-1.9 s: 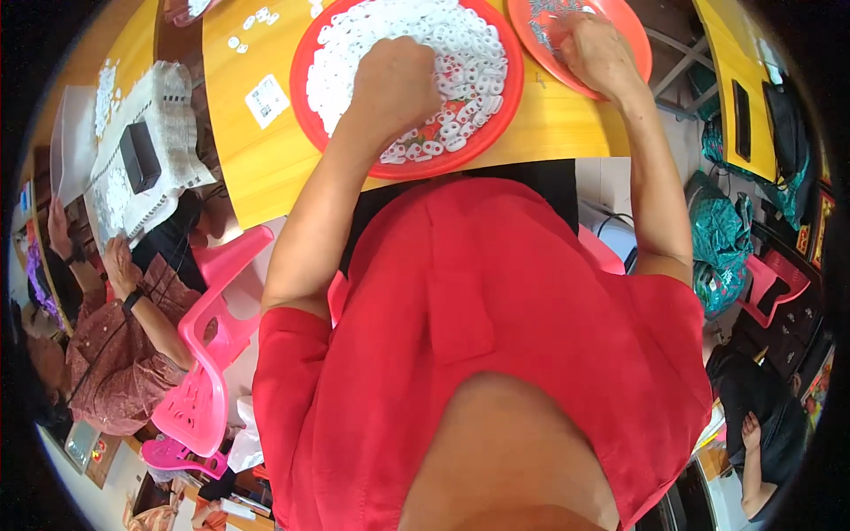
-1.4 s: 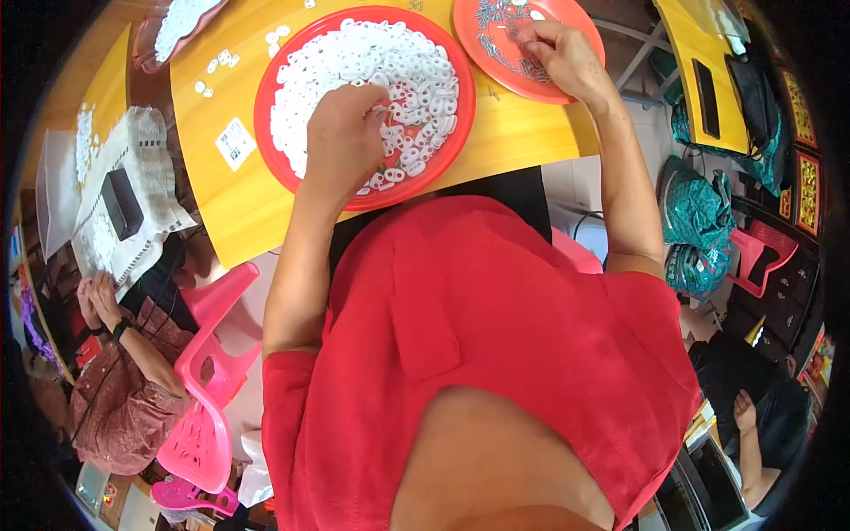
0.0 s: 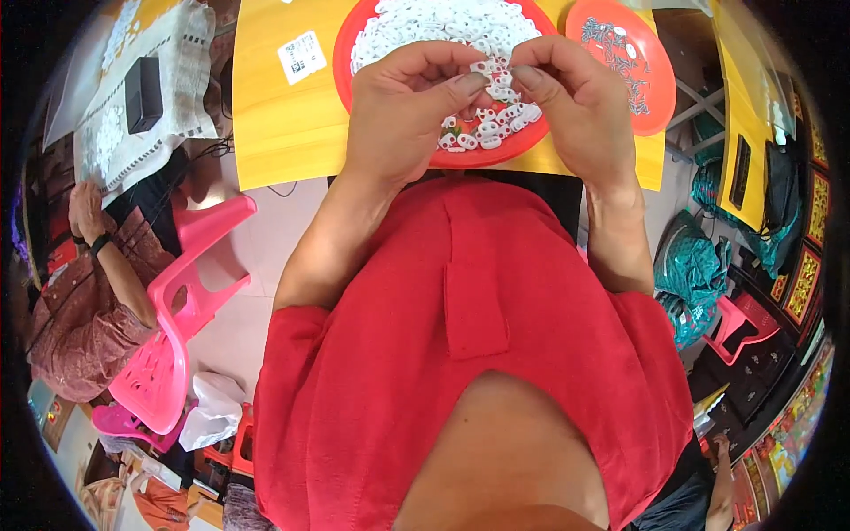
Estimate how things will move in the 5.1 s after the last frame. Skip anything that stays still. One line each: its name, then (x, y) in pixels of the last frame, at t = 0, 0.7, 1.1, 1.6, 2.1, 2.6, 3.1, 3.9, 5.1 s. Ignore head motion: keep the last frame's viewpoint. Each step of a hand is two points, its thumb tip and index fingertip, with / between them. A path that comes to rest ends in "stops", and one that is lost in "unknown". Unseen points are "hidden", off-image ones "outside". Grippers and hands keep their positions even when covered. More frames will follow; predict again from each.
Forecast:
white plastic cord lock insert: (482, 69) (485, 78) (482, 82) (486, 73) (483, 80) (466, 70) (413, 41) (457, 62) (477, 78)
white plastic cord lock housing: hidden hidden hidden hidden hidden hidden hidden (480, 76) (500, 76)
small metal spring: (510, 69) (497, 77) (487, 82) (501, 72) (492, 79) hidden hidden hidden hidden
left hand: (478, 80)/(481, 56) (485, 87)/(490, 68) (480, 84)/(482, 72) (484, 81)/(485, 65) (485, 87)/(485, 70) (464, 76)/(466, 65) (411, 50)/(409, 36) (452, 72)/(455, 51) (477, 87)/(480, 67)
right hand: (521, 75)/(518, 65) (510, 83)/(509, 77) (502, 76)/(502, 75) (518, 75)/(506, 65) (505, 78)/(500, 74) (508, 66)/(498, 60) (471, 54)/(466, 48) (489, 83)/(475, 58) (513, 85)/(501, 59)

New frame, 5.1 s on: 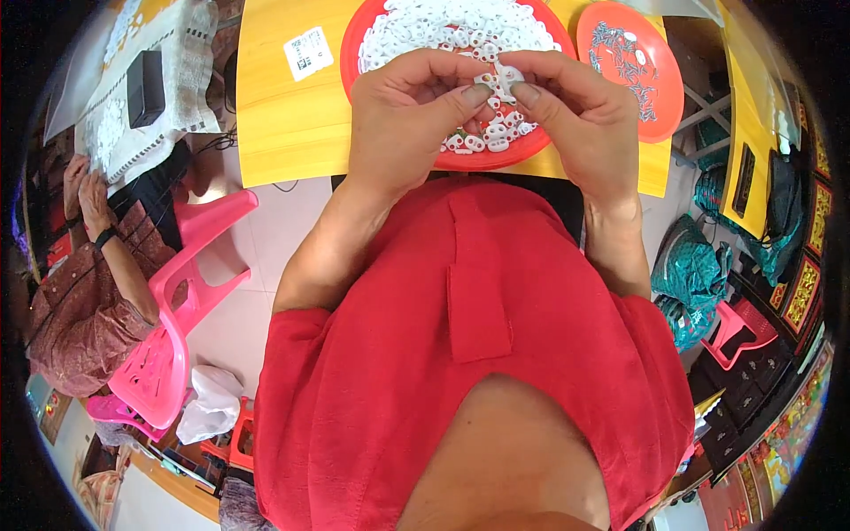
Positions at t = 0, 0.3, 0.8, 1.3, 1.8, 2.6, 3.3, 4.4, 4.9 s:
white plastic cord lock housing: (510, 80) (510, 79) (497, 91) (488, 98) (488, 68) hidden hidden hidden hidden
left hand: (486, 90)/(490, 70) (491, 91)/(498, 70) (495, 105)/(503, 71) (492, 114)/(493, 84) (477, 87)/(486, 50) (451, 99)/(463, 78) (446, 86)/(465, 69) (447, 80)/(456, 68) (450, 56)/(460, 47)
right hand: (522, 90)/(511, 63) (522, 86)/(514, 72) (513, 94)/(509, 82) (503, 101)/(500, 97) (509, 71)/(499, 59) outside (619, 70)/(618, 60) (615, 70)/(610, 60) (631, 67)/(621, 58)

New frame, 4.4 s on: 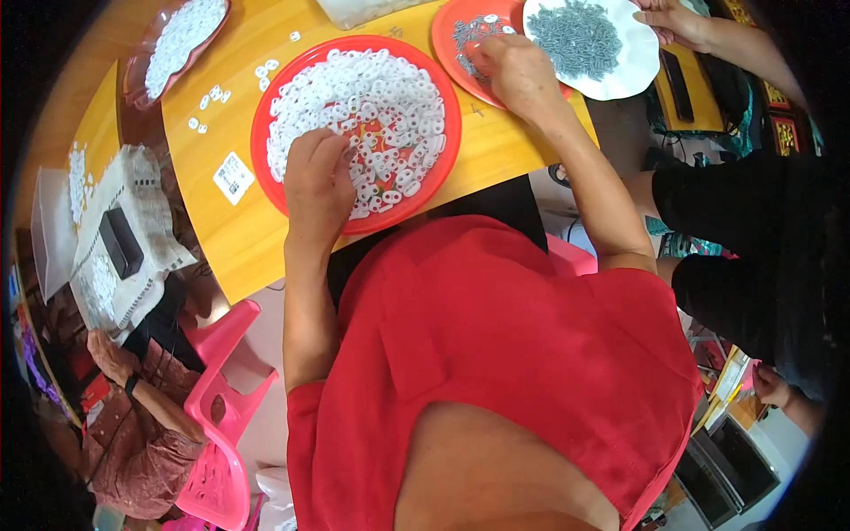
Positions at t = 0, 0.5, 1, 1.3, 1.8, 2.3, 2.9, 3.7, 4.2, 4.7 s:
white plastic cord lock insert: hidden (345, 132) (323, 139) (331, 138) (343, 137) (357, 136) (404, 102) (432, 93) (408, 111) (351, 142)
small metal spring: hidden hidden (428, 82) (434, 100) (433, 96) (405, 105) (414, 91) hidden hidden hidden
small metal spring: hidden hidden hidden hidden hidden hidden hidden hidden (414, 96) (383, 129)
left hand: (349, 153)/(349, 141) (335, 136)/(340, 123) (332, 144)/(332, 130) (365, 139)/(370, 127) (373, 136)/(373, 126) (365, 141)/(356, 128) (402, 117)/(399, 102) (428, 101)/(434, 94) (403, 125)/(406, 110) (359, 150)/(350, 128)
right hand: (494, 59)/(486, 53) (493, 52)/(481, 49) (441, 85)/(427, 77) (447, 101)/(437, 93) (442, 100)/(432, 93) (418, 106)/(404, 97) (425, 96)/(414, 85) (506, 57)/(501, 45) (427, 97)/(420, 89) (398, 128)/(386, 119)

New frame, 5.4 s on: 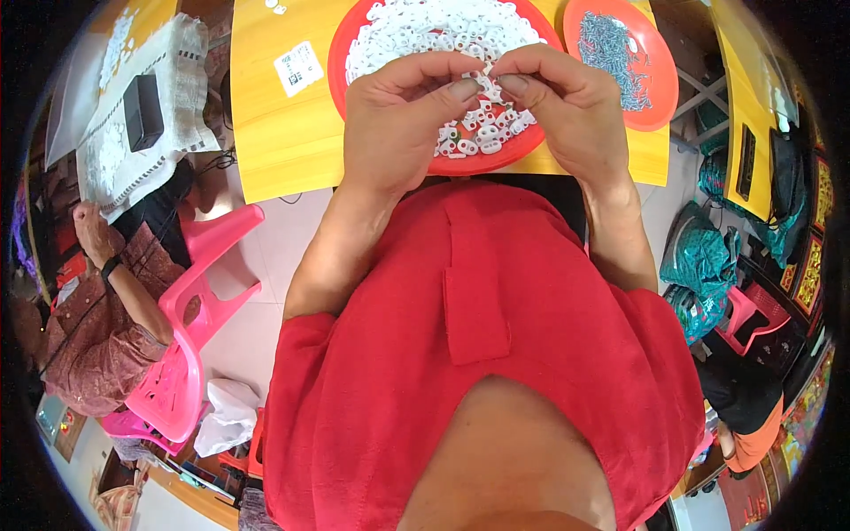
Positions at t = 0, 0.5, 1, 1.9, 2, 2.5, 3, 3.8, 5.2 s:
white plastic cord lock insert: (478, 78) (485, 82) (484, 96) (484, 82) (483, 83) (457, 66) (395, 44) (451, 66) (474, 83)
small metal spring: (495, 78) (493, 79) (489, 95) (492, 80) (489, 81) hidden hidden hidden hidden
white plastic cord lock housing: hidden hidden hidden hidden hidden hidden hidden (471, 76) (491, 83)
left hand: (471, 90)/(475, 61) (477, 88)/(487, 67) (480, 97)/(491, 81) (477, 89)/(484, 69) (477, 91)/(483, 72) (450, 78)/(452, 62) (387, 52)/(390, 34) (440, 70)/(452, 51) (468, 89)/(473, 69)
right hand: (510, 82)/(498, 70) (507, 86)/(503, 80) (504, 91)/(506, 88) (501, 82)/(498, 79) (500, 85)/(498, 81) (526, 54)/(513, 51) (477, 43)/(461, 34) (486, 76)/(471, 64) (499, 86)/(492, 69)

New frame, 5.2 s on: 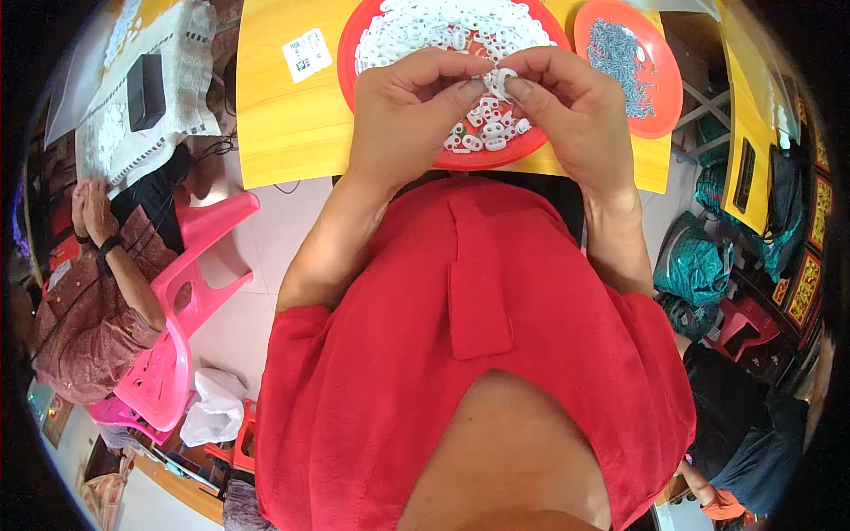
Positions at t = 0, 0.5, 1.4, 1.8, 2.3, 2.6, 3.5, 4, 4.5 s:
white plastic cord lock insert: (489, 81) (500, 85) (500, 103) hidden hidden hidden hidden hidden hidden
white plastic cord lock housing: (505, 82) (512, 84) (510, 101) (501, 82) (492, 79) (494, 71) hidden hidden hidden
white plastic cord lock insert: hidden hidden hidden hidden hidden hidden hidden (470, 62) (486, 70)
left hand: (482, 86)/(489, 67) (495, 92)/(498, 73) (511, 113)/(518, 86) (499, 96)/(505, 56) (479, 80)/(490, 57) (480, 78)/(491, 58) (476, 86)/(487, 74) (461, 56)/(474, 52) (472, 71)/(487, 60)
right hand: (513, 86)/(507, 69) (524, 85)/(520, 72) (520, 105)/(520, 102) (521, 84)/(512, 76) (511, 79)/(500, 66) (520, 67)/(515, 56) (632, 85)/(628, 74) (638, 74)/(631, 59) (650, 76)/(651, 65)

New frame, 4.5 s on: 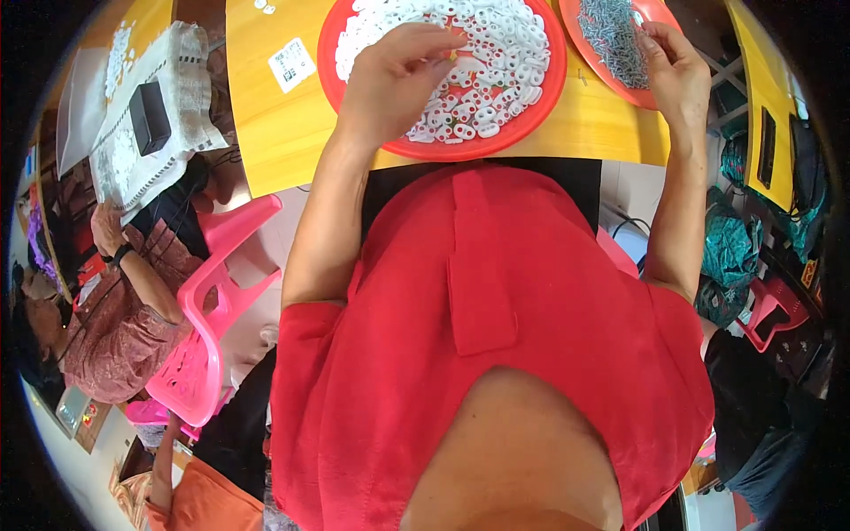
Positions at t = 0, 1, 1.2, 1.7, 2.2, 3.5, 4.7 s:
white plastic cord lock insert: (462, 53) (462, 61) (461, 68) (455, 66) (457, 70) (431, 54) (448, 66)
small metal spring: hidden hidden (493, 61) (471, 64) (470, 66) hidden hidden
left hand: (448, 56)/(461, 42) (460, 66)/(467, 42) (455, 75)/(454, 48) (452, 72)/(452, 45) (453, 72)/(452, 58) (427, 62)/(425, 43) (438, 74)/(445, 49)
right hand: (648, 39)/(648, 27) (569, 47)/(558, 28) (507, 62)/(493, 51) (484, 66)/(475, 62) (482, 67)/(476, 65) (476, 3)/outside (495, 43)/(476, 27)

